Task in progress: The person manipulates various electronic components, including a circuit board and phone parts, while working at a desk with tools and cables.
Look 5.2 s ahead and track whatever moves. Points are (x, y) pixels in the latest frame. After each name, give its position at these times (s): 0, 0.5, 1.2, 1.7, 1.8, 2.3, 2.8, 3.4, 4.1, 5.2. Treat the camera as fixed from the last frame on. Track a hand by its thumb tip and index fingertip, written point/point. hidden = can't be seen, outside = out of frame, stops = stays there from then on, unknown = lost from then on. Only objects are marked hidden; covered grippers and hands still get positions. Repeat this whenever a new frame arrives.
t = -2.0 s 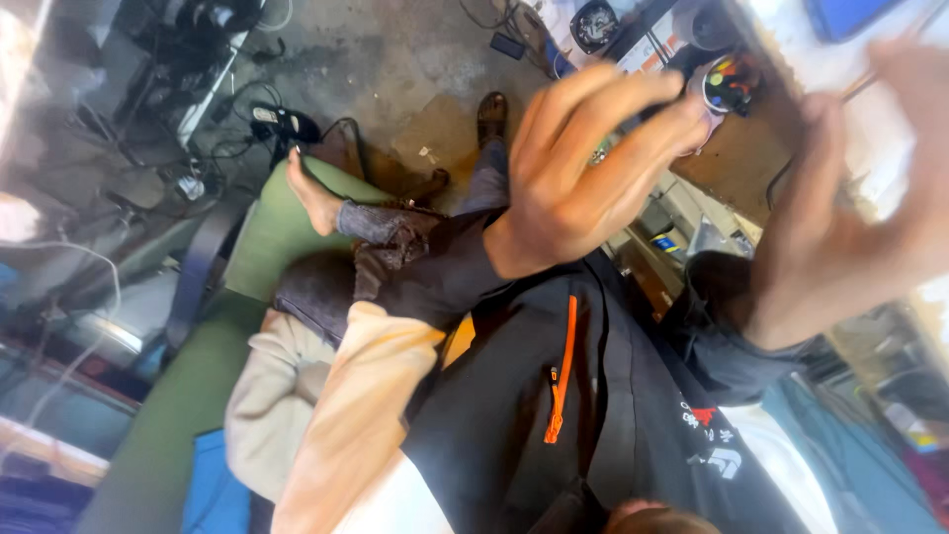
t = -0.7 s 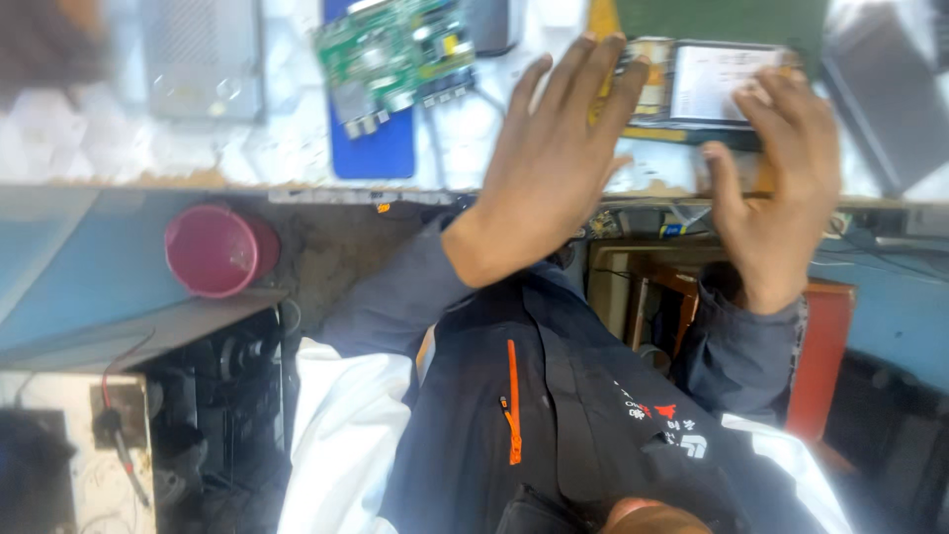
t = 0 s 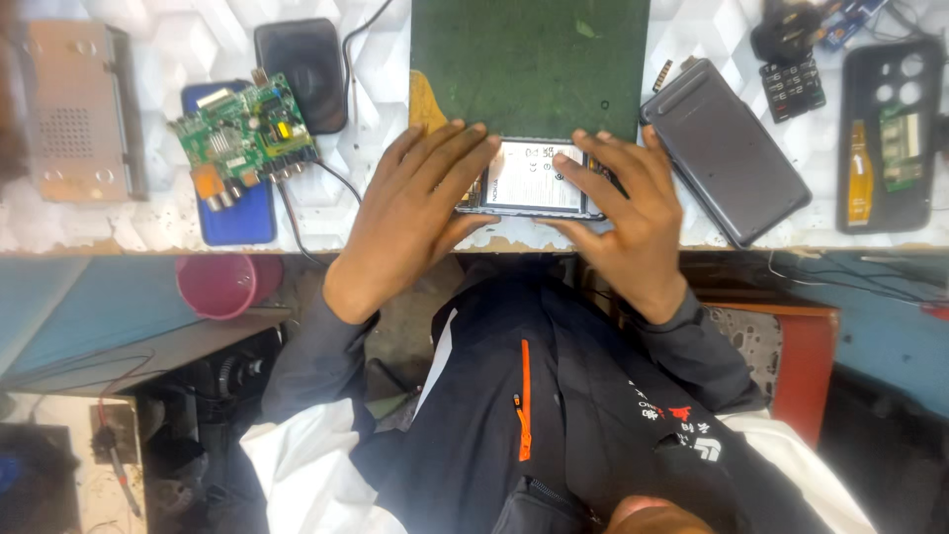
opened smartphone with exposed battery: (526, 178) (520, 114) (520, 105) (509, 167) (510, 158) (535, 149) (564, 140) hidden hidden hidden
left hand: (494, 219)/(492, 137) (468, 97)/(467, 94) (462, 77)/(462, 69) (456, 216)/(465, 169) (463, 206)/(467, 162) (516, 245)/(528, 190) (550, 231)/(544, 197) (562, 217)/(555, 206) (568, 213)/(558, 217) (549, 243)/(539, 221)
right hand: (541, 219)/(559, 158) (577, 106)/(574, 88) (640, 61)/(588, 75) (573, 220)/(560, 177) (580, 200)/(562, 162) (588, 188)/(575, 168) (563, 235)/(561, 191) (558, 249)/(572, 203) (565, 238)/(588, 197) (589, 252)/(563, 225)

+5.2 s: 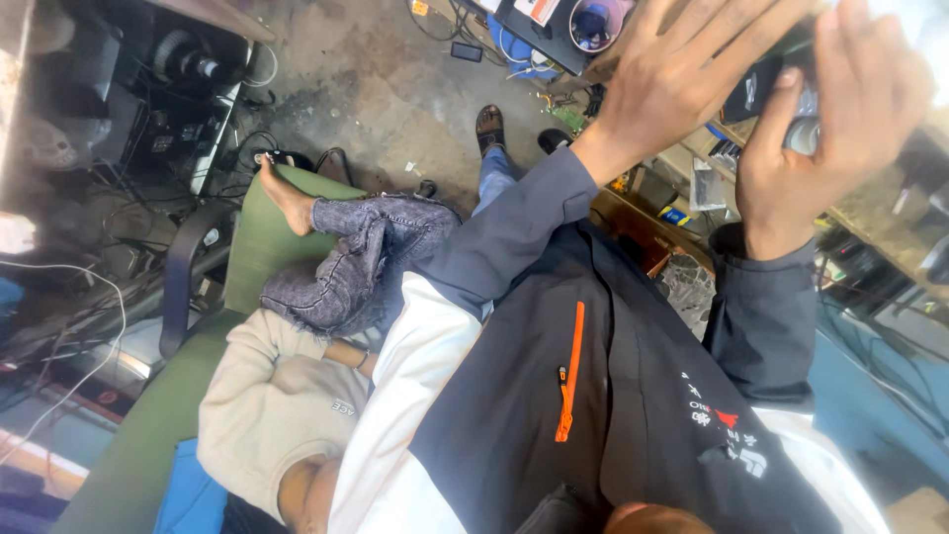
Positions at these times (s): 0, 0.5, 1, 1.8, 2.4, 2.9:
left hand: (748, 54)/outside (763, 61)/outside (499, 85)/(482, 54) (80, 45)/(71, 45) outside outside
right hand: (799, 89)/(826, 18) (787, 78)/(830, 11) (496, 87)/(500, 62) (84, 34)/(60, 28) outside outside

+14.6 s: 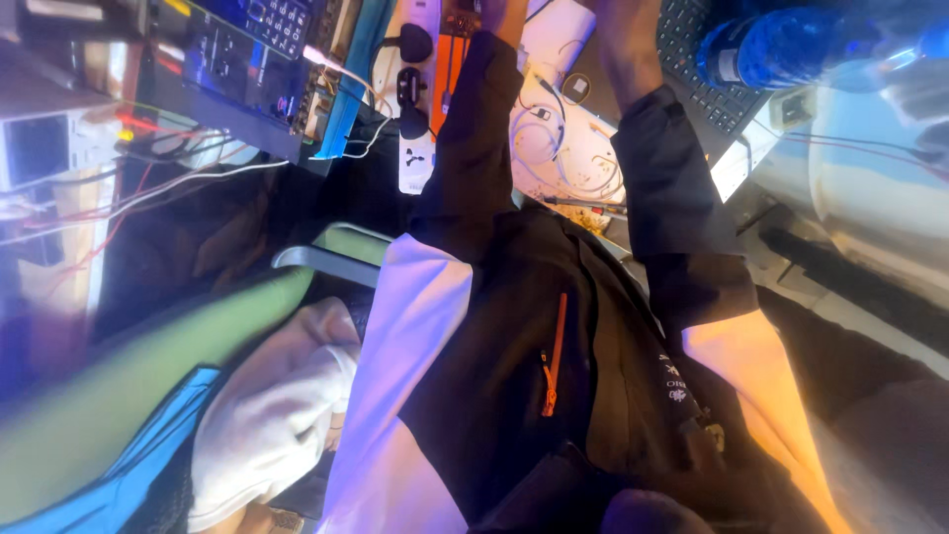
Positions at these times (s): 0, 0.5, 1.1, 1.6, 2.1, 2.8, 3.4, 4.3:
orange and black data cable box: (452, 67) (452, 67) (452, 67) (460, 69) (504, 46) (699, 268) (745, 364) (701, 460)

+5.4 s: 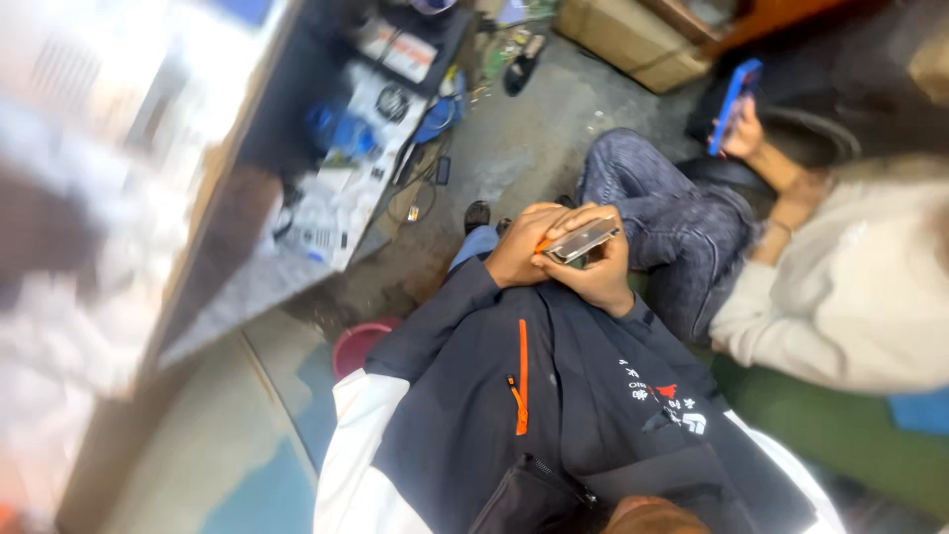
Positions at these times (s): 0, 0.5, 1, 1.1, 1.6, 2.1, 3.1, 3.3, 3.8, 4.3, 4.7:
orange and black data cable box: (581, 240) (641, 212) (625, 149) (630, 111) outside outside outside outside outside outside hidden
left hand: (571, 258)/(580, 225) (600, 239)/(631, 204) (576, 186)/(604, 148) (580, 157)/(604, 117) outside outside outside outside outside outside outside
right hand: (536, 262)/(573, 225) (604, 211)/(659, 185) (595, 149)/(640, 127) (602, 115)/(647, 81) outside outside outside outside outside outside outside

